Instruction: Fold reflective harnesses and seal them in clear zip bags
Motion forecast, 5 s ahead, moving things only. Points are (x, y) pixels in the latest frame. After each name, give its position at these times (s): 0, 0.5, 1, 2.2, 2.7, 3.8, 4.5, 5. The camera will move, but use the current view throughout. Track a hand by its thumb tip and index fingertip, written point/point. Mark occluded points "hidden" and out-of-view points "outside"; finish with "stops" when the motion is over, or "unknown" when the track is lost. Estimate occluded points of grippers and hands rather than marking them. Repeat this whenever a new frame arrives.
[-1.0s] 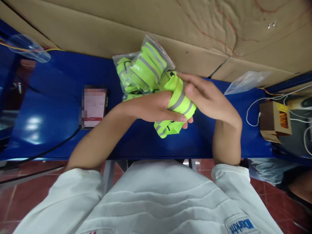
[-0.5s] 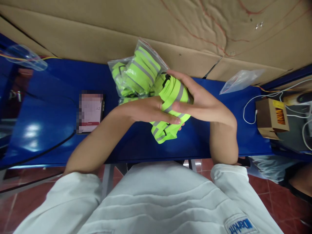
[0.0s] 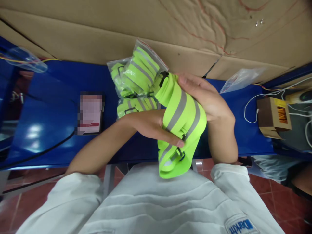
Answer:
neon yellow reflective harness: (180, 120) (174, 107) (180, 93) (180, 92) (179, 90) (177, 89) (189, 77) (190, 77)
left hand: (182, 149)/(184, 148) (180, 126)/(180, 117) unknown
right hand: (175, 74)/(167, 84) (169, 101)/(167, 77) (190, 74)/(180, 80) (183, 73)/(184, 60) (180, 75)/(179, 60) (171, 93)/(176, 66) (208, 54)/(191, 56) (197, 55)/(174, 62)

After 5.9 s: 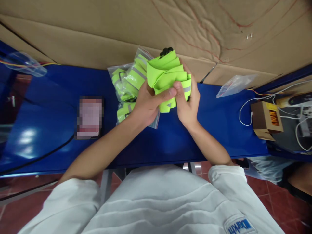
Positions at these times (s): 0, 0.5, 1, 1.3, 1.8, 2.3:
neon yellow reflective harness: (167, 77) (161, 79) (178, 113) (179, 115) (174, 111) (175, 110)
clear zip bag: (235, 85) (235, 85) (237, 84) (220, 79) (191, 86) hidden
left hand: (181, 88)/(173, 74) (173, 87)/(166, 75) (182, 123)/(180, 103) (184, 125)/(182, 104) (180, 119)/(179, 103) (181, 119)/(182, 107)
right hand: (177, 85)/(179, 58) (213, 67)/(212, 72) (221, 85)/(228, 87) (214, 90)/(213, 87) (190, 102)/(186, 103) unknown

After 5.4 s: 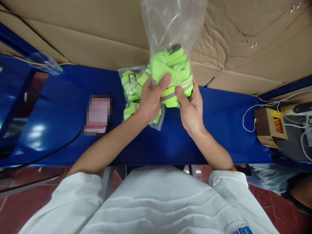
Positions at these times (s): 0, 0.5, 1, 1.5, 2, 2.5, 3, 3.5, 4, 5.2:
neon yellow reflective harness: (172, 75) (174, 74) (164, 69) (162, 75) (158, 72) (183, 82) (169, 102) (172, 99) (176, 93) (174, 100)
clear zip bag: (173, 39) (165, 43) (156, 53) (163, 70) (162, 72) (184, 81) (170, 99) (175, 92) (178, 82) (176, 94)
left hand: (171, 73)/(173, 69) (175, 77)/(181, 73) (178, 86)/(178, 84) (175, 87)/(183, 90) (168, 78)/(182, 86) (180, 71)/(188, 102) (178, 103)/(174, 82) (176, 86)/(178, 79) (170, 75)/(172, 58) (173, 70)/(177, 80)

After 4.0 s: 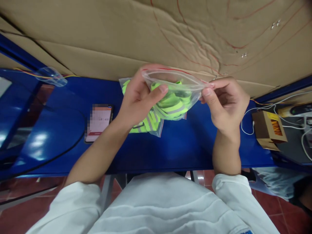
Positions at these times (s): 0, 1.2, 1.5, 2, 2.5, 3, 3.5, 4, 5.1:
neon yellow reflective harness: (173, 102) (171, 108) (170, 110) (173, 114) (172, 115) (168, 120) (222, 89) (211, 101) (211, 101)
clear zip bag: (174, 93) (172, 103) (172, 105) (174, 110) (173, 112) (170, 116) (223, 85) (210, 102) (210, 102)
bagged neon yellow harness: (146, 123) (146, 123) (146, 123) (146, 123) (146, 123) (146, 123) (146, 123) (154, 131) (164, 125)
left hand: (166, 87)/(168, 72) (170, 82)/(173, 90) (172, 85)/(178, 90) (175, 91)/(181, 95) (180, 99)/(183, 100) (173, 96)/(169, 107) (169, 118)/(171, 100) (156, 141)/(164, 128) (167, 136)/(166, 138)
right hand: (203, 92)/(206, 90) (191, 98)/(193, 98) (187, 101)/(189, 101) (185, 102)/(185, 102) (181, 105)/(182, 104) (180, 114)/(182, 108) (232, 86)/(230, 84) (203, 117)/(204, 111) (175, 131)/(179, 133)

